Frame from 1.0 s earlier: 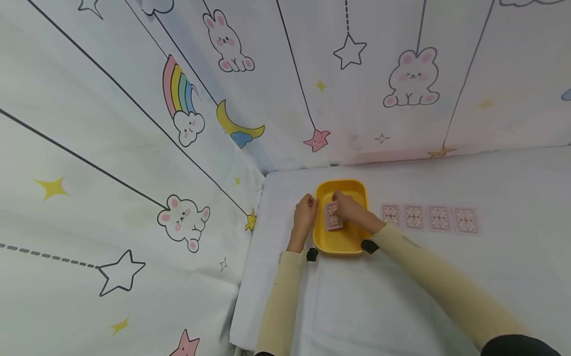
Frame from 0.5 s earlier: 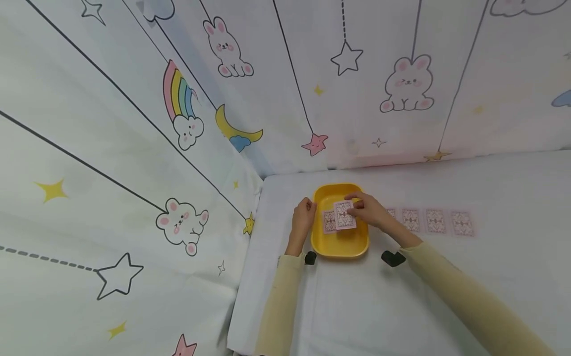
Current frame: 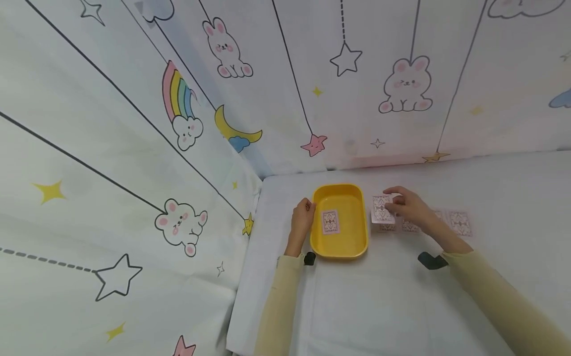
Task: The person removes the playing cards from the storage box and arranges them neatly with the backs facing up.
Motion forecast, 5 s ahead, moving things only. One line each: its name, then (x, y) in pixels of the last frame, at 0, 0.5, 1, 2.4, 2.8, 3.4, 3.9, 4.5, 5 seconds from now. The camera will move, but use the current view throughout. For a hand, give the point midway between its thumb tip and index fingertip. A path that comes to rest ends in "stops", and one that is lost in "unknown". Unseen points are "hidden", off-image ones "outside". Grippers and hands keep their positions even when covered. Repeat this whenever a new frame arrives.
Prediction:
red-backed playing card: (382, 209) (416, 212) (447, 218) hidden (487, 224) stops
right hand: (386, 199) (421, 201) (454, 208) unknown

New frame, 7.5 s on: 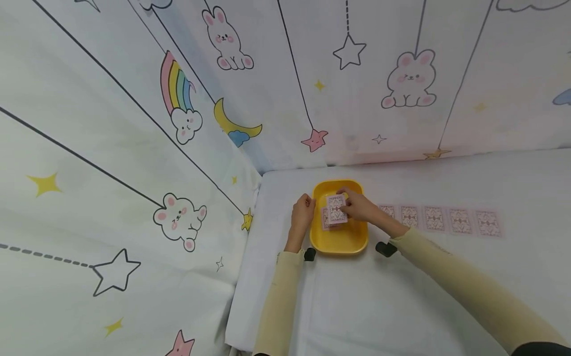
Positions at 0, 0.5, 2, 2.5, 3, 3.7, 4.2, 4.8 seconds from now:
red-backed playing card: (336, 209) (361, 209) (439, 206) (461, 206) (494, 212) (516, 222) stops
right hand: (341, 202) (366, 201) (448, 194) (473, 195) (509, 201) (532, 209) unknown

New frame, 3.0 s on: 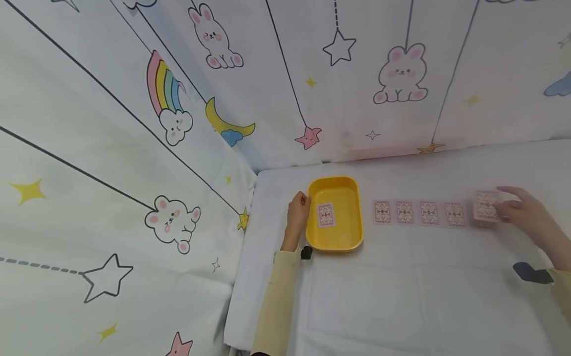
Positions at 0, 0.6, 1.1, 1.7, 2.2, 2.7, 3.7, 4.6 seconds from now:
red-backed playing card: (487, 206) (509, 214) stops
right hand: (502, 194) (525, 201) unknown

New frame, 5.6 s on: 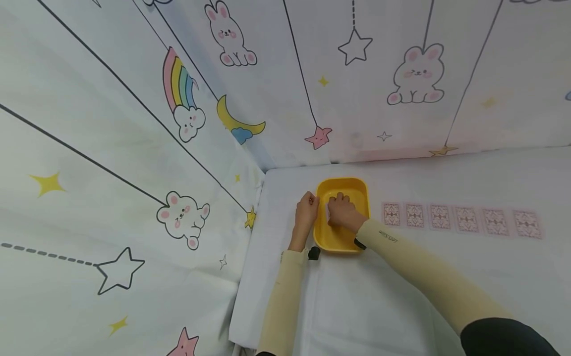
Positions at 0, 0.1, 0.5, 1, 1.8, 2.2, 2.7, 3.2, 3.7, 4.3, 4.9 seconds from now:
red-backed playing card: (333, 215) (333, 214) (336, 212) (345, 207) (370, 205) (386, 205) (399, 206) (413, 209) (428, 214) (455, 218) hidden
right hand: (333, 214) (334, 212) (342, 202) (349, 198) (377, 195) (394, 194) (407, 196) (421, 197) (437, 201) (465, 207) unknown

